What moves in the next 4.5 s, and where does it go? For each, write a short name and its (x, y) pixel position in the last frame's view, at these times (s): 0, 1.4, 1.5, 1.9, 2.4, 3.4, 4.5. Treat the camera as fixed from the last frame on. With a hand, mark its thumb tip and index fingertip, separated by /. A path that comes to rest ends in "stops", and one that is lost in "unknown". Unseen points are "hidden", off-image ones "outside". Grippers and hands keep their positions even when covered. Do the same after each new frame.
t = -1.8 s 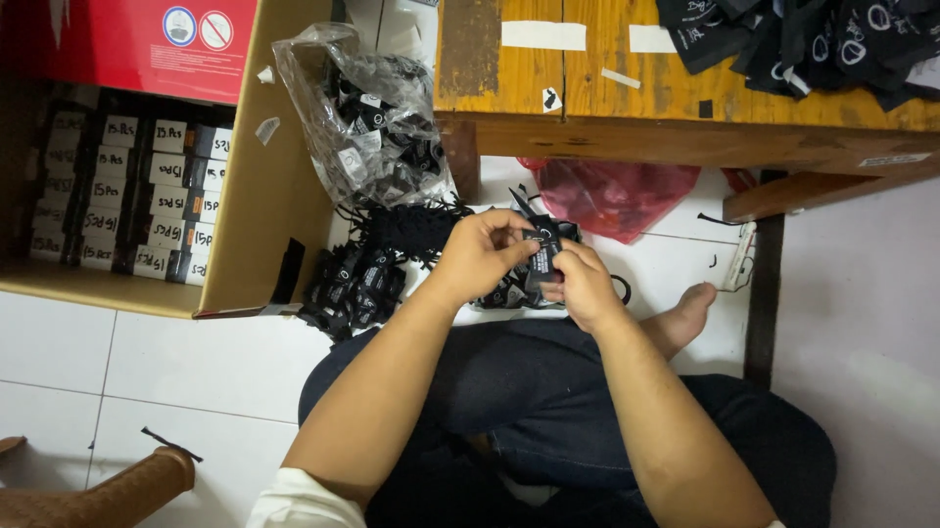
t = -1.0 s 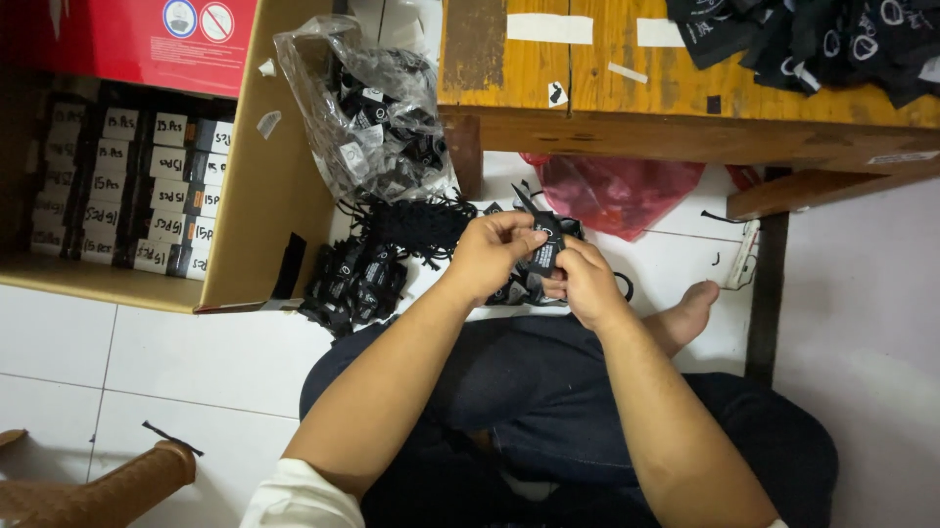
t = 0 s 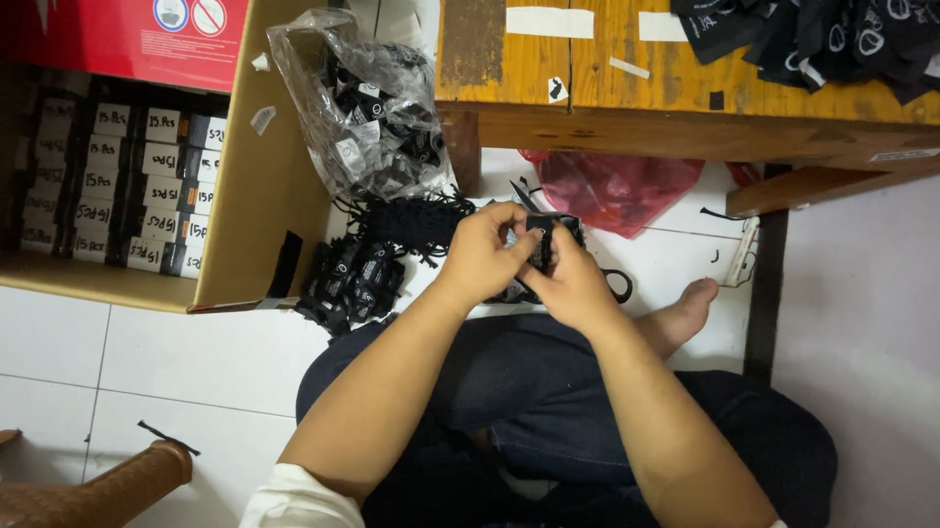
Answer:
stack of black printed labels: (542, 243) (544, 246) (544, 248) (546, 251) (543, 246) (560, 228) (558, 230)
left hand: (537, 236)/(527, 234) (544, 254)/(538, 241) (542, 252)/(538, 240) (541, 248)/(537, 234) (535, 242)/(535, 234) (488, 241)/(493, 238) (512, 244)/(511, 228)
right hand: (509, 269)/(534, 228) (537, 264)/(535, 207) (539, 263)/(532, 211) (541, 274)/(524, 242) (548, 263)/(530, 248) (559, 232)/(543, 241) (559, 234)/(542, 239)

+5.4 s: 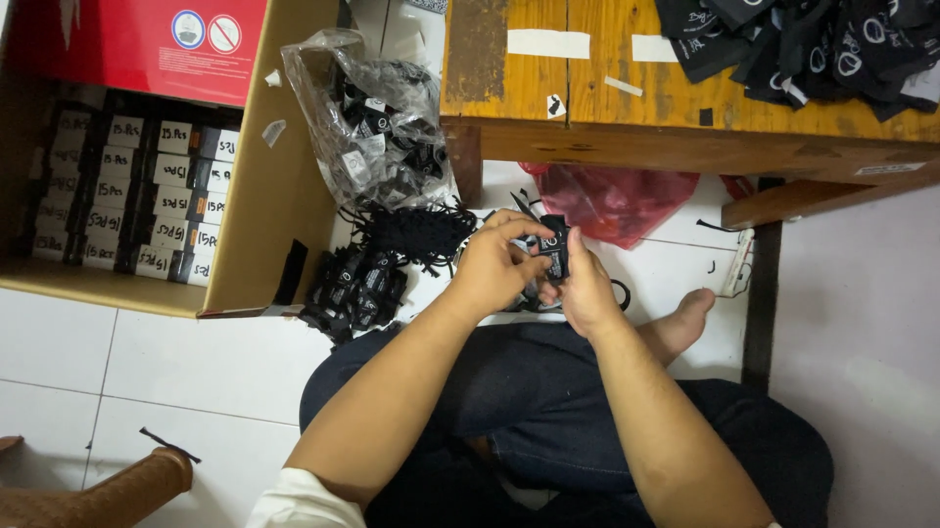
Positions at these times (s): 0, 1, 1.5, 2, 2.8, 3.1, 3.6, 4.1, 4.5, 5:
stack of black printed labels: (554, 249) (549, 246) (532, 275) (526, 283) (528, 274) (553, 243) (555, 240) (555, 241) (561, 238) (556, 252)
black printed label: hidden hidden hidden hidden hidden hidden hidden (507, 247) (525, 247) (534, 251)
left hand: (543, 264)/(549, 236) (534, 241)/(536, 225) (519, 268)/(535, 262) (513, 270)/(527, 272) (516, 262)/(525, 264) (506, 248)/(515, 244) (495, 264)/(493, 267) (517, 250)/(517, 251) (519, 252)/(525, 256) (525, 248)/(520, 257)
right hand: (577, 226)/(538, 245) (539, 247)/(530, 239) (526, 280)/(521, 288) (530, 301)/(516, 293) (523, 268)/(520, 289) (553, 243)/(540, 265) (554, 238)/(539, 261) (556, 240)/(540, 261) (562, 235)/(543, 245) (529, 263)/(540, 266)

